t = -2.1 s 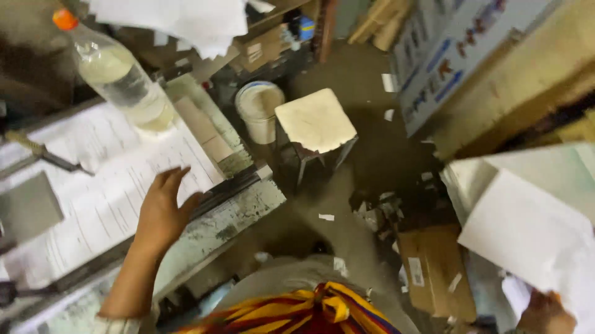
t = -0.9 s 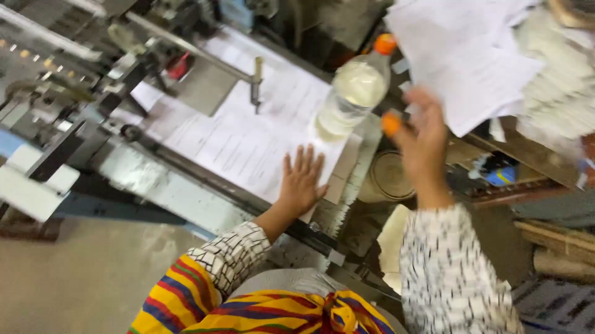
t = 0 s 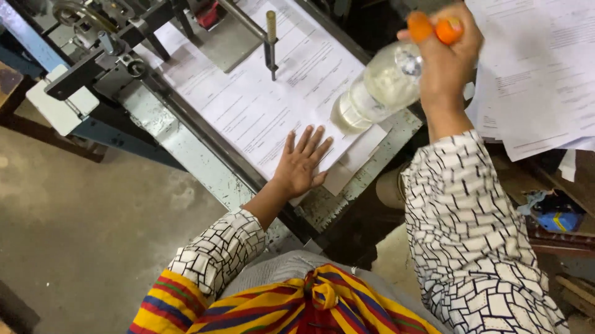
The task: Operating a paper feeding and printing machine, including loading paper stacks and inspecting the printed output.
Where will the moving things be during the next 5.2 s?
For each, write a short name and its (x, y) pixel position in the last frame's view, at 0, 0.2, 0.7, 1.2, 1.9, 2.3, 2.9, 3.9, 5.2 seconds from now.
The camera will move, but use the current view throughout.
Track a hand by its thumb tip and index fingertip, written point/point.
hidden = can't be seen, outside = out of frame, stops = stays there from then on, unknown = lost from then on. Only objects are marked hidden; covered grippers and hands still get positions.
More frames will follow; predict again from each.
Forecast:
clear plastic bottle with orange cap: (386, 83) (420, 108) (425, 124) (423, 118) (430, 115) (430, 115) (430, 115) (423, 114) (357, 74)
large printed sheet with fold creases: (265, 88) (265, 88) (265, 88) (265, 88) (265, 88) (278, 96) (277, 96) hidden hidden
left hand: (330, 173)/(332, 138) (331, 174)/(333, 140) (332, 172)/(334, 139) (330, 176)/(334, 141) (325, 180)/(326, 140) (322, 185)/(340, 158) (320, 178)/(344, 151) (319, 180)/(345, 148) (325, 186)/(340, 152)
right hand: (411, 15)/(426, 31) (445, 58)/(463, 72) (446, 78)/(463, 93) (446, 89)/(468, 82) (349, 136)/(366, 134) (348, 135)/(365, 134) (345, 132)/(364, 133) (432, 90)/(442, 83) (360, 64)/(383, 26)

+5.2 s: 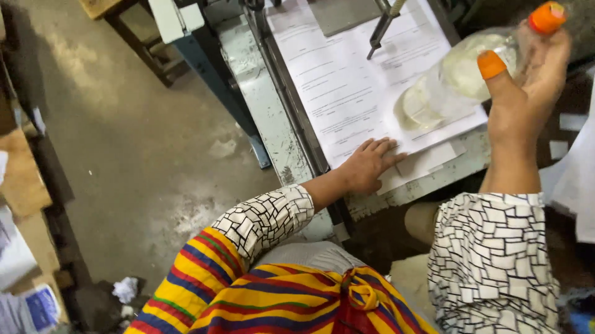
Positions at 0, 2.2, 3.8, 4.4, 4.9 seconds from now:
left hand: (376, 180)/(406, 152) outside outside outside outside
right hand: (491, 56)/(542, 20) outside unknown

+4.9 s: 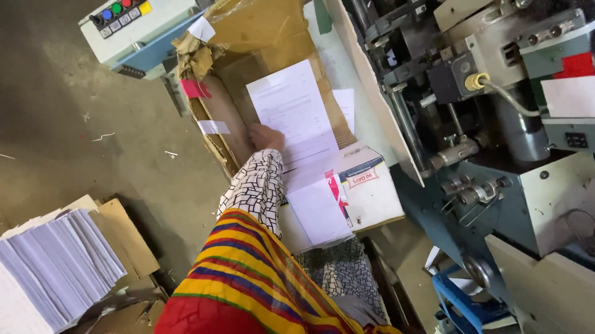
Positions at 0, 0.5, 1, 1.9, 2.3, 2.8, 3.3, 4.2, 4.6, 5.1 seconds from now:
large printed sheet with fold creases: (294, 116) (297, 104) (373, 301) outside outside outside outside outside outside outside
left hand: (272, 136)/(258, 130) (276, 119)/(275, 106) (290, 322)/(288, 261) outside outside outside outside outside outside outside

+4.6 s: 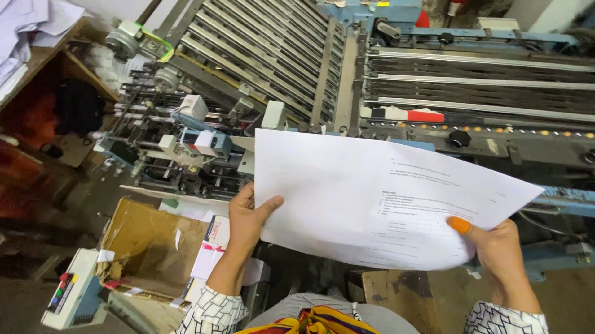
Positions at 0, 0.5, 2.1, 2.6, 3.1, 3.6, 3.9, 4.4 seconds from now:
large printed sheet with fold creases: (377, 199) (383, 208) (352, 139) (352, 133) (350, 135) stops
left hand: (281, 199)/(274, 184) (283, 207)/(277, 195) (124, 48)/(114, 36) (107, 52)/(103, 42) (123, 60)/(111, 42) (122, 64)/(111, 48) (126, 57)/(112, 50) (132, 55)/(121, 51)
right hand: (452, 223)/(462, 204) (449, 205)/(485, 199) (404, 124)/(418, 109) (396, 115)/(400, 107) (397, 121)/(402, 114) stops

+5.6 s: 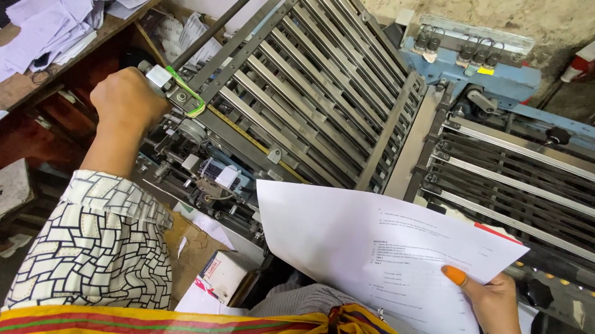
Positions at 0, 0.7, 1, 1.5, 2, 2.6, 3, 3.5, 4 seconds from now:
large printed sheet with fold creases: (377, 255) (385, 265) (395, 292) outside outside outside hidden hidden hidden
round metal adjustment knob: (141, 88) (149, 98) (149, 98) hidden hidden hidden hidden hidden hidden
left hand: (154, 104)/(145, 96) (349, 230)/(356, 195) (385, 261)/(393, 232) outside outside outside unknown
right hand: (447, 272)/(453, 259) (452, 286)/(461, 268) (465, 320)/(471, 308) outside outside outside unknown

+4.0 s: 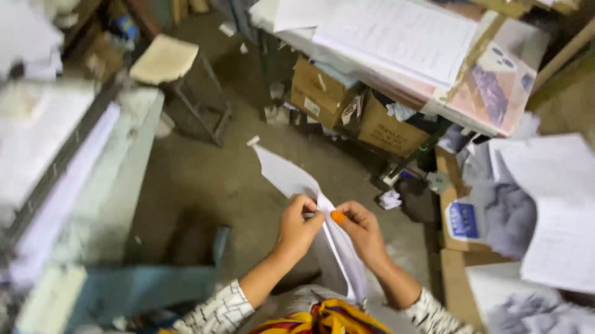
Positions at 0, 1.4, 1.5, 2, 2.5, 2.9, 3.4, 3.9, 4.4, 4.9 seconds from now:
large printed sheet with fold creases: (316, 204) outside outside (416, 17) outside (390, 5) (388, 10) (390, 7) stops
left hand: (321, 210)/(313, 206) outside outside outside outside outside (359, 5)/(358, 4) (356, 6)/(355, 4) stops
right hand: (336, 212)/(335, 208) (495, 19)/(499, 16) (497, 22)/(499, 18) (484, 44)/(493, 46) (441, 2)/outside (362, 10)/(364, 7) (358, 9)/(360, 9) (360, 12)/(359, 6) (363, 8)/(364, 1) (370, 16)/(373, 12)

